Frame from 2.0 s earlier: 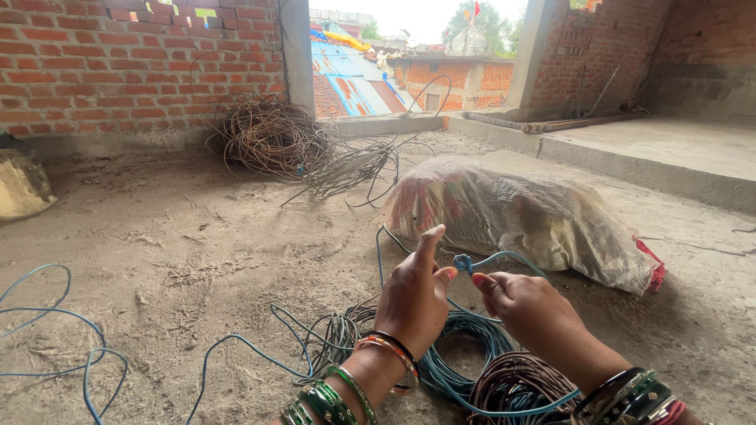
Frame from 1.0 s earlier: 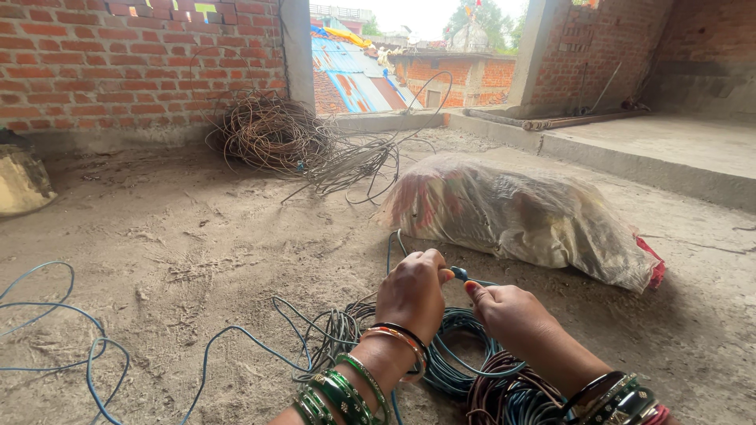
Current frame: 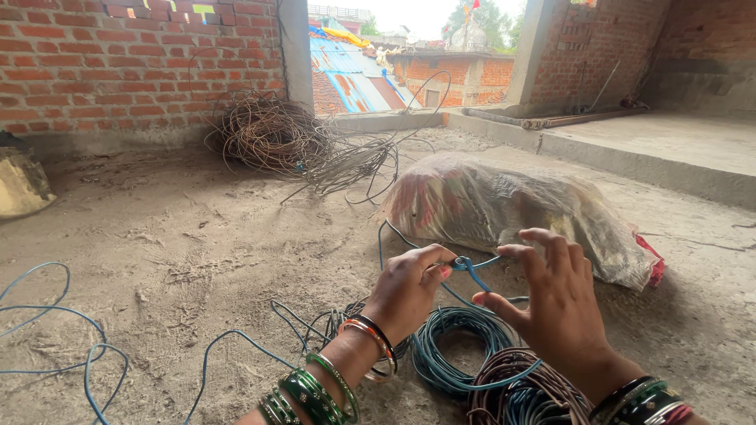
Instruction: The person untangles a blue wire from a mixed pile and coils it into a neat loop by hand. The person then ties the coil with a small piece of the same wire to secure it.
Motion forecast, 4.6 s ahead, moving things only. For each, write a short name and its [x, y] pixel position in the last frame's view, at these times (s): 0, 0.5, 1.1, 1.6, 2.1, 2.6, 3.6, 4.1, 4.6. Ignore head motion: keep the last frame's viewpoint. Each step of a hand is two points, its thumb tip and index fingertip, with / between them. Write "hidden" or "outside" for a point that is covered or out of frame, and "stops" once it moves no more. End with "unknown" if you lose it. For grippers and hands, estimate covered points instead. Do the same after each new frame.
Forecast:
long blue wire: [470, 269] [472, 260] [481, 253] [464, 179] [441, 220] [450, 235] [431, 234] [438, 218] [425, 224]
left hand: [444, 264]/[452, 253] [437, 264]/[443, 229] [440, 248]/[429, 247] [385, 190]/[394, 197] [357, 205]/[358, 198] [373, 230]/[370, 211] [432, 206]/[405, 197] [416, 147]/[383, 149] [386, 156]/[332, 120]
right hand: [480, 299]/[509, 247] [489, 285]/[500, 264] [508, 262]/[519, 256] [520, 232]/[498, 250] [528, 197]/[464, 235] [521, 200]/[489, 229] [479, 205]/[459, 228] [483, 234]/[460, 248] [478, 209]/[478, 251]

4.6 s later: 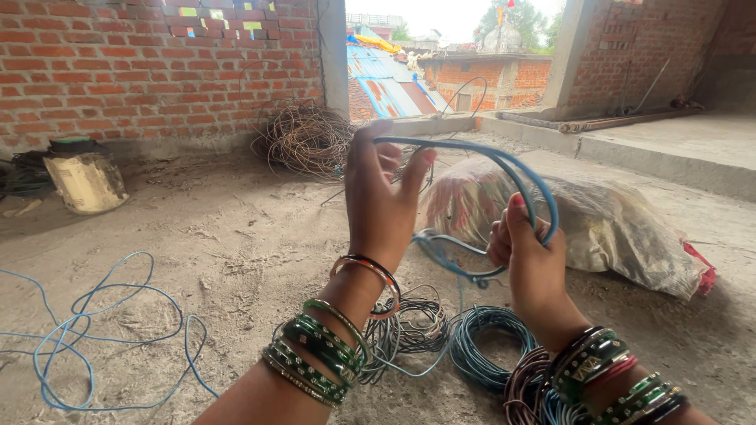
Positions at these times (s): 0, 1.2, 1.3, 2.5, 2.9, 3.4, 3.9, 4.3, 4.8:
long blue wire: [467, 213] [460, 248] [461, 243] [460, 239] [432, 246] [465, 247] [444, 246] [450, 231] [452, 251]
left hand: [434, 152]/[388, 122] [474, 228]/[465, 226] [465, 221]/[459, 220] [453, 202]/[447, 201] [417, 198]/[417, 198] [469, 249]/[469, 235] [447, 226]/[449, 227] [456, 208]/[449, 205] [427, 214]/[426, 211]
right hand: [515, 200]/[515, 239] [515, 235]/[490, 235] [505, 242]/[478, 234] [580, 183]/[519, 241] [473, 243]/[477, 235] [485, 221]/[491, 231] [518, 202]/[464, 209] [470, 264]/[456, 221] [481, 233]/[489, 250]

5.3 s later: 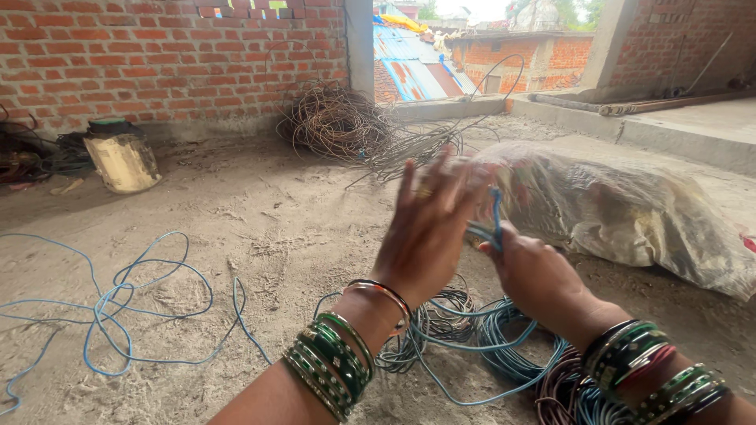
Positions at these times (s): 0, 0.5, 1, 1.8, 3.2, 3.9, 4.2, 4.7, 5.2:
long blue wire: [475, 266] [483, 287] [481, 280] [481, 265] [473, 271] [474, 258] [487, 242] [492, 225] [493, 243]
left hand: [462, 226]/[479, 176] [463, 240]/[479, 229] [459, 223]/[469, 215] [469, 201]/[461, 189] [461, 246]/[464, 224] [456, 213]/[441, 213] [457, 194]/[440, 194] [437, 168]/[417, 177] [449, 213]/[436, 156]
right hand: [492, 246]/[508, 243] [474, 271]/[475, 265] [475, 268]/[511, 282] [490, 259]/[511, 257] [476, 260]/[484, 260] [488, 236]/[503, 252] [504, 232]/[508, 241] [498, 242]/[495, 258] [517, 238]/[524, 262]

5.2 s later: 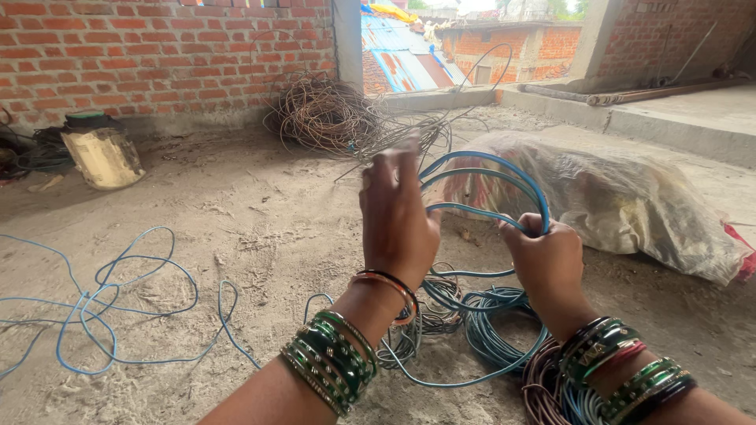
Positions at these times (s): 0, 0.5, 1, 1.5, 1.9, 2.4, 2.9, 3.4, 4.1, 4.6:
long blue wire: [478, 230] [447, 284] [436, 248] [471, 233] [471, 246] [458, 278] [450, 237] [450, 208] [514, 220] [481, 250]
left hand: [434, 200]/[419, 142] [470, 248]/[460, 246] [421, 205]/[428, 198] [456, 208]/[462, 197] [459, 221]/[446, 213] [462, 244]/[469, 226] [430, 183]/[431, 166] [393, 160]/[388, 156] [444, 228]/[417, 249] [457, 220]/[458, 164]
right hand: [503, 225]/[511, 249] [456, 261]/[472, 254] [476, 263]/[486, 226] [487, 230]/[476, 224] [491, 220]/[490, 233] [465, 243]/[475, 247] [484, 252]/[458, 235] [476, 223]/[475, 250] [555, 200]/[560, 217] [505, 213]/[517, 221]

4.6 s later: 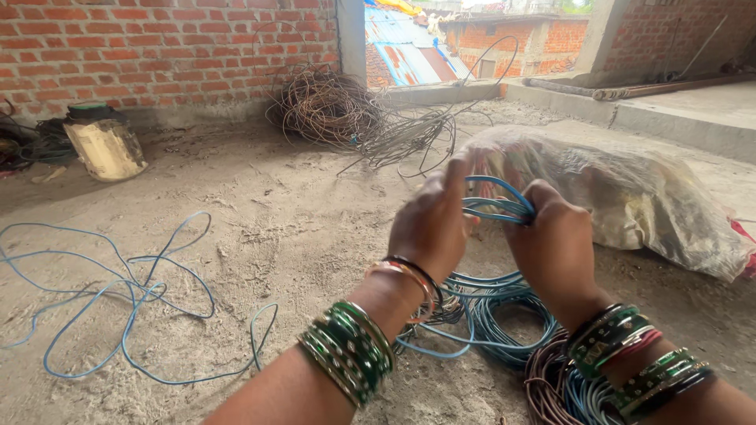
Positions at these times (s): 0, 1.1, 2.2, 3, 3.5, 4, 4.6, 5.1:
long blue wire: [487, 242] [478, 188] [480, 250] [424, 241] [427, 241] [444, 243] [486, 193] [452, 122]
left hand: [462, 211]/[464, 155] [449, 145]/[448, 147] [471, 183]/[525, 141] [378, 173]/[382, 165] [378, 189]/[379, 176] [412, 188]/[402, 178] [506, 139]/[543, 101] [433, 16]/outside
right hand: [512, 205]/[523, 213] [535, 201]/[488, 193] [493, 204]/[509, 226] [533, 183]/[534, 194] [452, 230]/[461, 202] [481, 210]/[483, 229] [507, 159]/[518, 140] [484, 90]/[516, 71]

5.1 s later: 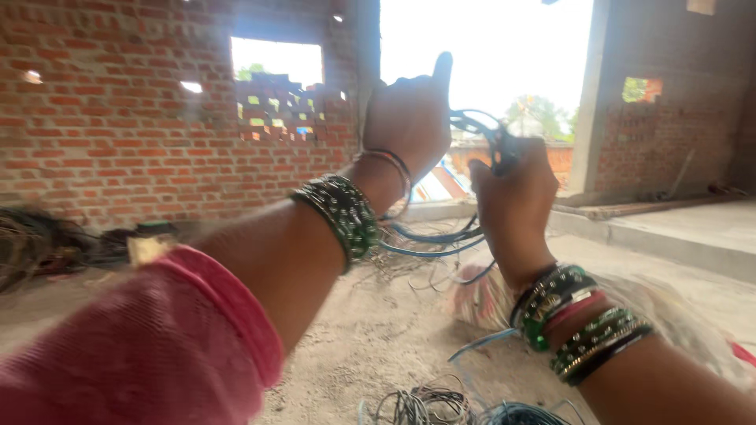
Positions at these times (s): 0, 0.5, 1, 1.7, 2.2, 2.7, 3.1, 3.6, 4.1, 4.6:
long blue wire: [449, 189] [480, 127] [484, 136] [460, 197] [430, 196] [427, 219] [430, 209] [446, 199] [459, 241] [460, 262]
left hand: [430, 107]/[444, 63] [413, 85]/[394, 66] [441, 124]/[398, 98] [465, 134]/[475, 114] [416, 131]/[417, 111] [447, 164]/[459, 156] [456, 155]/[484, 140] [406, 127]/[399, 126] [417, 194]/[422, 177] [489, 207]/[517, 188]
right hand: [475, 163]/[501, 148] [500, 127]/[506, 125] [524, 119]/[528, 149] [475, 198]/[497, 200] [481, 244]/[518, 184] [484, 228]/[510, 173] [481, 251]/[485, 182] [460, 221]/[465, 204] [474, 239]/[474, 245] [474, 235]/[483, 238]

